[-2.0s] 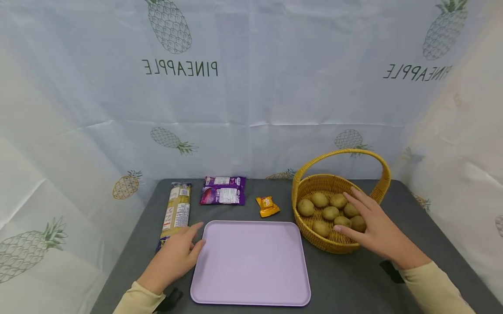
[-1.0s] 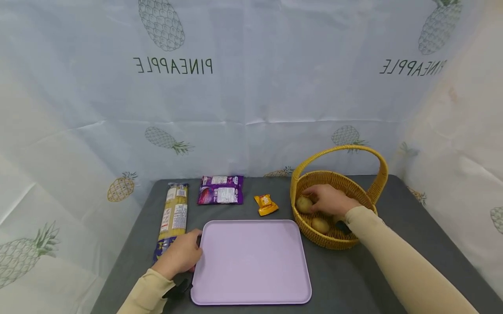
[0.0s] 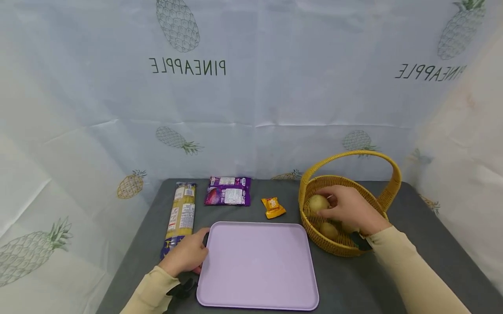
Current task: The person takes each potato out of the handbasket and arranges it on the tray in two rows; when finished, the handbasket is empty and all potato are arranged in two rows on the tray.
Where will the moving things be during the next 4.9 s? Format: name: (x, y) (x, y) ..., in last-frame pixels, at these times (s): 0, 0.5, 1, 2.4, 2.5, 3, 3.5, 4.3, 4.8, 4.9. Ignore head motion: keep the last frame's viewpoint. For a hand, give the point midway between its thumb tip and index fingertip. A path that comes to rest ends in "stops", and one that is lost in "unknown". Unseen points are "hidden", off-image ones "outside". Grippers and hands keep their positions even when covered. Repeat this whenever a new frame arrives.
round yellow potato with a dark spot: (317, 204) (283, 224) (232, 232) (227, 237) stops
right hand: (317, 206) (282, 228) (230, 235) (223, 239) (224, 239) (229, 235) (301, 224) (362, 227) stops

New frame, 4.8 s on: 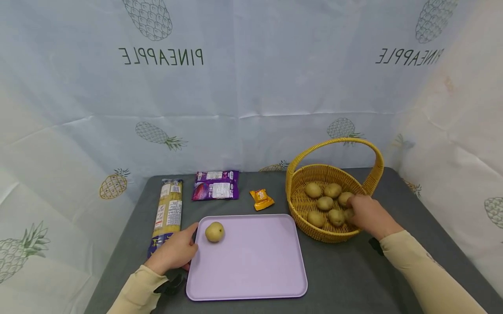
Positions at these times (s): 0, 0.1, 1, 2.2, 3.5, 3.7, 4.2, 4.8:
small pale yellow potato: (351, 215) (349, 216) (285, 212) (238, 232) stops
right hand: (352, 217) (353, 217) (287, 215) (236, 235) (233, 234) (234, 234) stops

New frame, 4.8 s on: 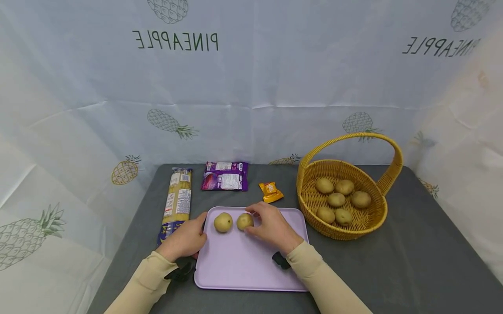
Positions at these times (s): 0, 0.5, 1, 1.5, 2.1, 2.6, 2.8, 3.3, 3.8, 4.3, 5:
small round yellow-brown potato: (343, 216) (343, 216) (343, 216) (344, 215) (343, 216) (343, 214) (338, 208) (293, 202) (270, 217) (266, 223) (267, 225)
right hand: (245, 223) (251, 220) (321, 212) (347, 215) (341, 216) (341, 216) (338, 209) (293, 206) (268, 222) (263, 225) (263, 229)

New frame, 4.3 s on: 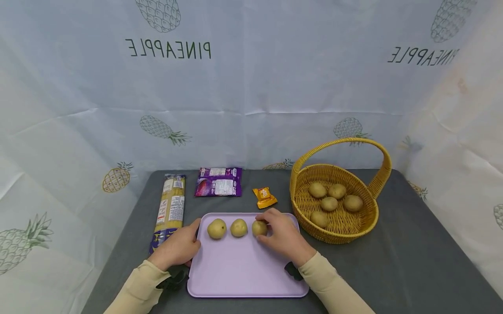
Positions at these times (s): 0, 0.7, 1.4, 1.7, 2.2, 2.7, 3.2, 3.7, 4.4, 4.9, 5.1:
large round brownish potato: (353, 203) (353, 203) (353, 203) (353, 203) (353, 203) (354, 203) (352, 202) (352, 203) (338, 201) (293, 217) (285, 225)
right hand: (257, 231) (257, 234) (257, 235) (259, 231) (326, 211) (353, 205) (350, 205) (350, 204) (340, 203) (294, 223) (286, 232)

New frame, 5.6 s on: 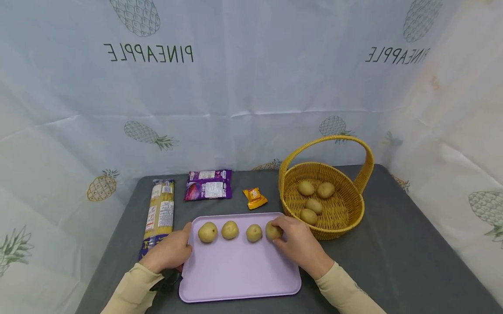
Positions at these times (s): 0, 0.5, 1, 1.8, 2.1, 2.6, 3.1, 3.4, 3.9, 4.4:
right hand: (274, 236) (274, 235) (275, 235) (275, 236) (273, 235) (318, 191) (326, 187) (327, 188) (327, 191) (321, 193)

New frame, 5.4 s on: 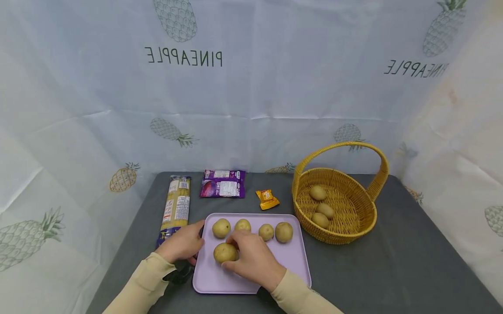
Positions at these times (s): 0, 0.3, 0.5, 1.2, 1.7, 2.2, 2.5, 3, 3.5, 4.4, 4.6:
large oval yellow-brown potato: (226, 254) (220, 257) stops
right hand: (224, 259) (218, 263) (217, 263) (214, 267) (215, 266) (215, 264) (216, 262) (247, 236) (327, 191) (318, 193) (319, 194)

